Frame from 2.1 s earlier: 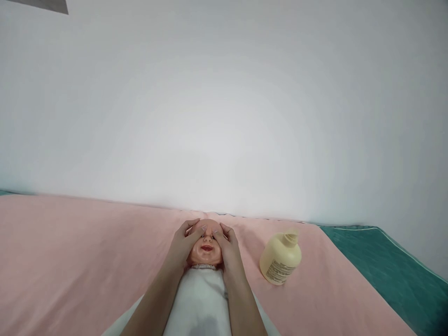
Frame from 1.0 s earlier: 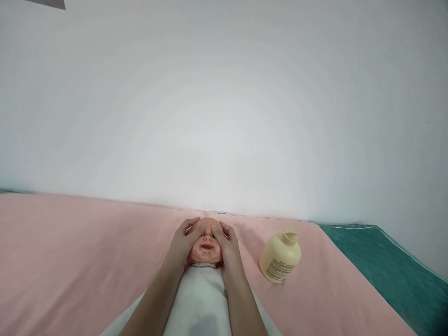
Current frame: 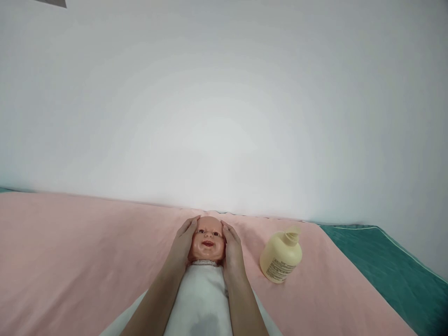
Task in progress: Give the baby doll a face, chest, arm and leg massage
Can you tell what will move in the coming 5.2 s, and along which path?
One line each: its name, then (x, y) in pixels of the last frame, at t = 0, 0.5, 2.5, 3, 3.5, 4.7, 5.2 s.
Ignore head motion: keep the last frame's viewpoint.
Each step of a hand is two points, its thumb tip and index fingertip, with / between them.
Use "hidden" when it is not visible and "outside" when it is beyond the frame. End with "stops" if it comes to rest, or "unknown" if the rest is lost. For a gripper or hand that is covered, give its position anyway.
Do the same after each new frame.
left hand: (201, 216)/(201, 218) (208, 222)/(202, 219) (197, 247)/(191, 231) (198, 250)/(190, 230) (192, 241)/(189, 228) (191, 240)/(189, 228) (198, 247)/(189, 229)
right hand: (222, 225)/(219, 222) (215, 226)/(221, 222) (210, 250)/(220, 230) (214, 250)/(224, 231) (222, 243)/(224, 231) (222, 242)/(224, 230) (212, 248)/(224, 230)

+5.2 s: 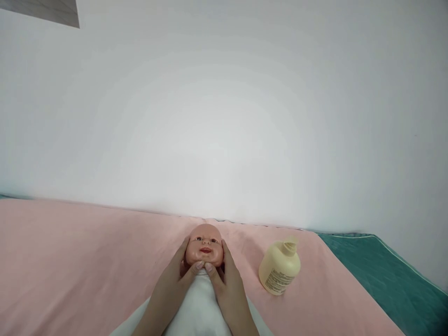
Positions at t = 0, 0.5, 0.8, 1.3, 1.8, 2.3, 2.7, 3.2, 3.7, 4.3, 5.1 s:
left hand: (196, 257)/(187, 237) (193, 254)/(186, 237) (188, 249)/(187, 238) (197, 260)/(187, 238) (193, 253)/(187, 237) (194, 253)/(187, 237) (196, 257)/(187, 237) (190, 250)/(188, 238) (197, 260)/(187, 237) (191, 251)/(187, 236) (197, 259)/(187, 237)
right hand: (211, 259)/(223, 239) (216, 256)/(223, 239) (221, 252)/(222, 239) (211, 259)/(223, 239) (218, 255)/(223, 238) (216, 254)/(223, 238) (211, 259)/(222, 239) (222, 251)/(223, 239) (210, 261)/(222, 239) (219, 254)/(223, 238) (210, 259)/(222, 238)

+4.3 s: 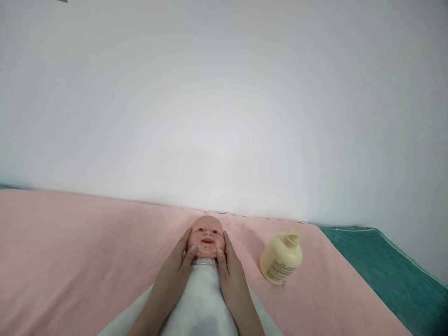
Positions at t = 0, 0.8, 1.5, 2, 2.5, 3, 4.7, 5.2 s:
left hand: (193, 242)/(189, 228) (199, 249)/(189, 228) (191, 242)/(189, 229) (189, 241)/(189, 229) (192, 240)/(186, 225) (262, 237)/(255, 257) unknown
right hand: (221, 245)/(225, 230) (212, 250)/(224, 230) (223, 243)/(224, 231) (224, 242)/(224, 230) (227, 244)/(227, 229) (308, 251)/(298, 228) (224, 279)/(215, 234) (248, 284)/(187, 276)

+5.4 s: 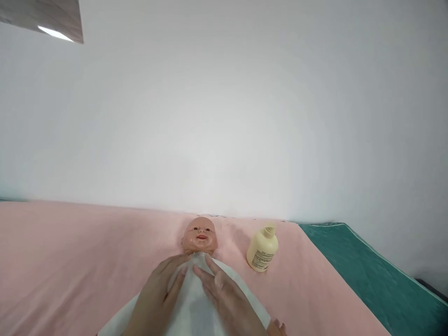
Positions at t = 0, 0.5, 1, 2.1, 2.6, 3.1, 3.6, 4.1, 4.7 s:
left hand: (184, 269)/(190, 258) (175, 260)/(179, 257) outside (156, 294)/(172, 275) (170, 288)/(176, 270) outside (194, 290)/(197, 258) (157, 286)/(174, 269) (166, 280)/(179, 262)
right hand: (229, 267)/(203, 255) (167, 335)/(175, 280) outside/(213, 267) outside/(167, 331) (197, 305)/(203, 265) (225, 288)/(223, 265) (223, 291)/(219, 266) unknown

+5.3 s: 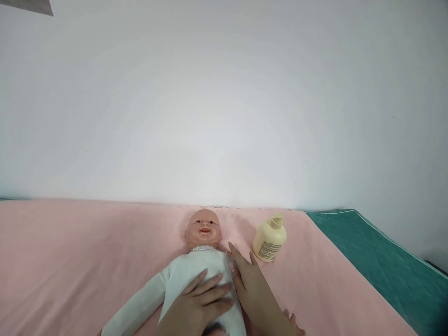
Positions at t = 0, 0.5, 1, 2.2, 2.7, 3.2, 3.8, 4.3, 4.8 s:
baby doll in white clothes: (200, 285) (200, 285) (200, 285) (200, 285) (203, 292) (203, 292) (201, 300) (202, 301) (201, 294)
left hand: (222, 330)/(239, 302) (201, 281)/(197, 249) (167, 272)/(178, 258) unknown
right hand: (234, 264)/(227, 243) (216, 289)/(206, 264) outside (215, 280)/(216, 260) (269, 279)/(263, 268) (286, 269)/(281, 255) outside (232, 321)/(231, 290) (295, 272)/(286, 269)

